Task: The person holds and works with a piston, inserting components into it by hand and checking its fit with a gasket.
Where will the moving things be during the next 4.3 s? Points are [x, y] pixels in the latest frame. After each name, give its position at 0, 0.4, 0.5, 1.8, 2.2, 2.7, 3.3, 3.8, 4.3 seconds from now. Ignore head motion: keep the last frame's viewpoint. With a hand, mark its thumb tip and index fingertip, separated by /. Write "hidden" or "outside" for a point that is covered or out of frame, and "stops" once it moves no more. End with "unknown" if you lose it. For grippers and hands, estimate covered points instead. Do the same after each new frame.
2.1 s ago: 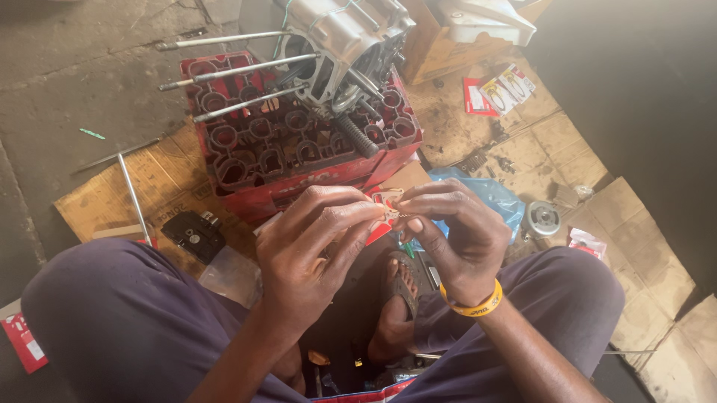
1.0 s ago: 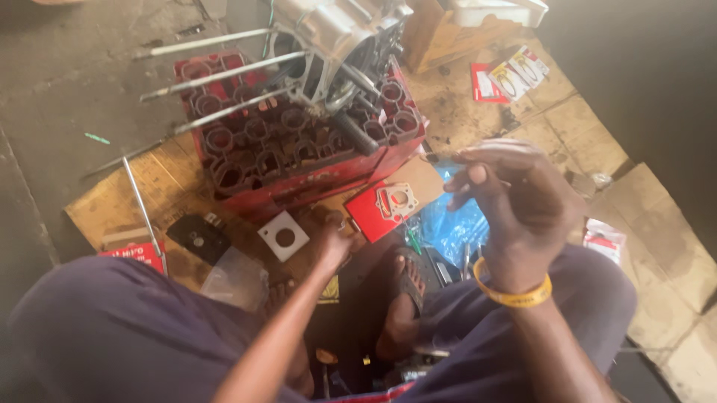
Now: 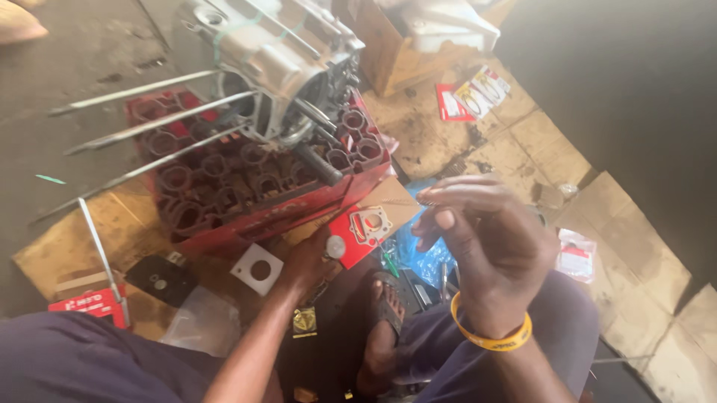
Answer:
silver piston: [334, 247] [348, 254] [322, 266] [282, 277] [288, 267] [296, 259] [293, 263] [282, 261] [283, 246]
wavy oil ring expander: [408, 204] [387, 273] [371, 279] [315, 271] [318, 257] [306, 254] [297, 263] [304, 249] [302, 241]
left hand: [335, 261]/[332, 232] [359, 278]/[343, 236] [347, 288]/[322, 243] [318, 302]/[254, 255] [311, 304]/[277, 246] [308, 297]/[274, 243] [302, 294]/[277, 232] [280, 293]/[268, 226] [269, 267]/[274, 214]
right hand: [443, 213]/[441, 200] [417, 262]/[418, 256] [405, 267]/[405, 262] [337, 281]/[332, 263] [343, 270]/[333, 250] [331, 281]/[331, 267] [318, 290]/[317, 275] [325, 253]/[321, 237] [324, 237]/[320, 236]

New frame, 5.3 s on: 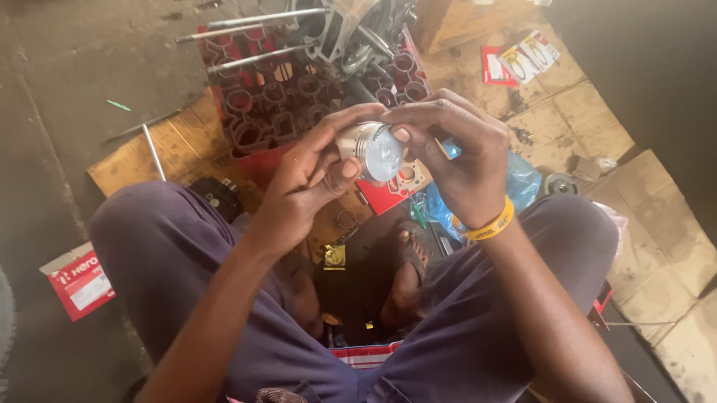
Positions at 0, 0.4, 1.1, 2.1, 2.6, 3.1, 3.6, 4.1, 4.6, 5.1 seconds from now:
silver piston: [371, 150] [385, 161] [368, 185] [364, 194] [363, 198] [365, 199] [363, 202] [357, 199] [356, 196] [338, 160]
wavy oil ring expander: [376, 139] [395, 158] [370, 180] [366, 189] [364, 196] [368, 201] [366, 204] [360, 205] [360, 204] hidden
left hand: [358, 166]/[371, 109] [381, 183]/[390, 121] [349, 196]/[370, 141] [343, 201]/[371, 152] [343, 205]/[374, 153] [348, 211]/[375, 159] [349, 218]/[376, 163] [345, 219]/[373, 159] [342, 215]/[367, 158] [344, 185]/[342, 126]
right hand: [398, 130]/[393, 114] [410, 138]/[406, 138] [387, 168]/[396, 162] [381, 182]/[391, 168] [383, 190]/[380, 171] [381, 190]/[388, 172] [378, 197]/[373, 180] [377, 201]/[375, 185] [373, 196]/[375, 180] [375, 194]/[367, 140]

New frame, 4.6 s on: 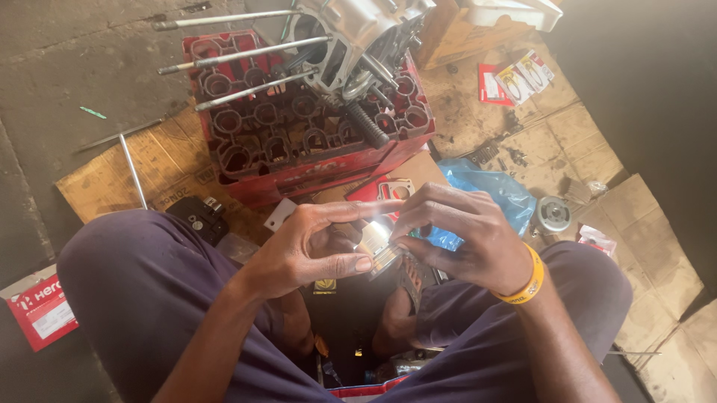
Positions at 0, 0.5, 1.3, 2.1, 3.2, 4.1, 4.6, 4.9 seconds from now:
silver piston: [380, 245] [363, 208] [381, 230] [385, 240] [386, 234] stops
left hand: [367, 267]/[390, 204] [369, 236]/[368, 173] [390, 257]/[353, 214] [379, 244]/[365, 202] stops
right hand: [397, 246]/[402, 232] [399, 243]/[394, 189] [385, 248]/[396, 198] [400, 246]/[403, 208] [422, 229]/[372, 175] [416, 231]/[373, 171] stops

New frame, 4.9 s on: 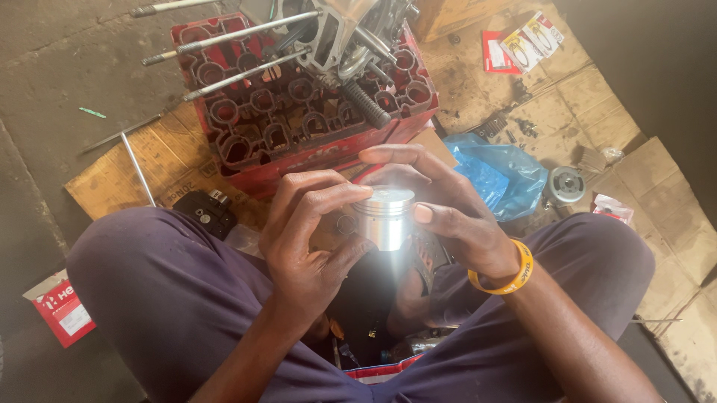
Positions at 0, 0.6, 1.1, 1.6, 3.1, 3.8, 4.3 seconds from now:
silver piston: [385, 218] [383, 218] [384, 217] [385, 217] [378, 176] [322, 138] [310, 136]
left hand: [380, 231]/[359, 188] [380, 228]/[359, 189] [377, 230]/[359, 187] [373, 232]/[355, 191] [353, 189]/[361, 176] [307, 162]/[301, 139] [299, 160]/[289, 141]
right hand: [412, 213]/[372, 154] [414, 215]/[370, 154] [415, 216]/[370, 156] [425, 206]/[373, 156] [387, 198]/[399, 155] [368, 206]/[355, 193] [335, 225]/[331, 218]

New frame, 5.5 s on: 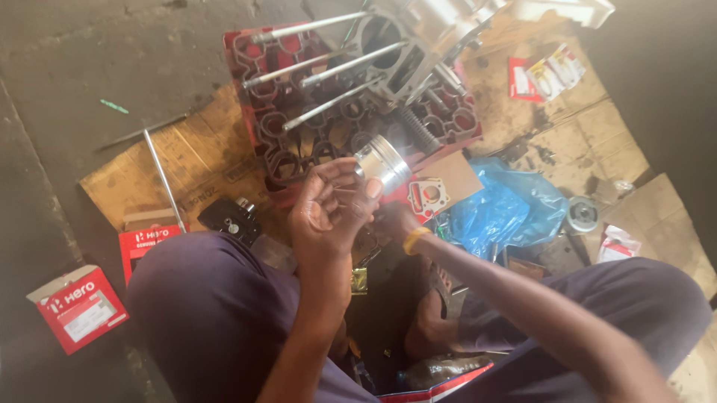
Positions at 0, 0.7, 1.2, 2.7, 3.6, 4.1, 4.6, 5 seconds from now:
silver piston: [382, 167] [411, 193] [414, 202] [433, 220] [443, 230] stops
thin plain piston ring: hidden [618, 323] [625, 315] [504, 237] [497, 239] stops
left hand: [372, 190]/[356, 166] [400, 208]/[392, 185] [403, 214]/[395, 189] [427, 234]/[412, 207] [436, 244]/[423, 216] stops
right hand: [372, 224]/[369, 220] [641, 337]/[636, 316] [603, 322]/[643, 298] [484, 255]/[513, 209] [478, 258]/[506, 211] stops

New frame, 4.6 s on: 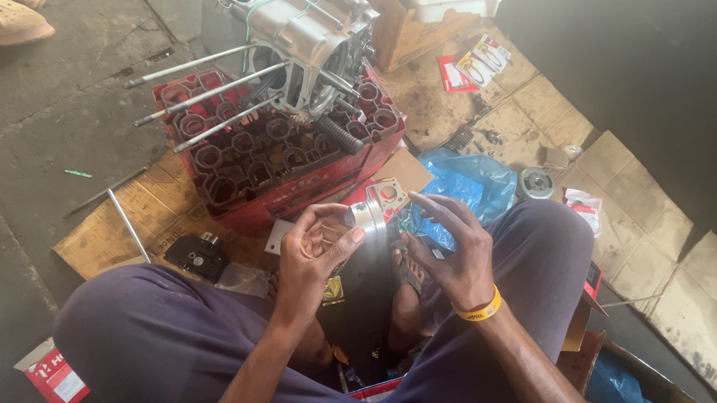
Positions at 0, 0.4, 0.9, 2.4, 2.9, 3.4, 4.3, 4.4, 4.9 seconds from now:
left hand: [360, 233]/[350, 211] [360, 234]/[349, 213] [361, 236]/[351, 213] [362, 236]/[349, 211] [361, 235]/[348, 212] [359, 234]/[347, 211] [373, 237]/[360, 212] stops

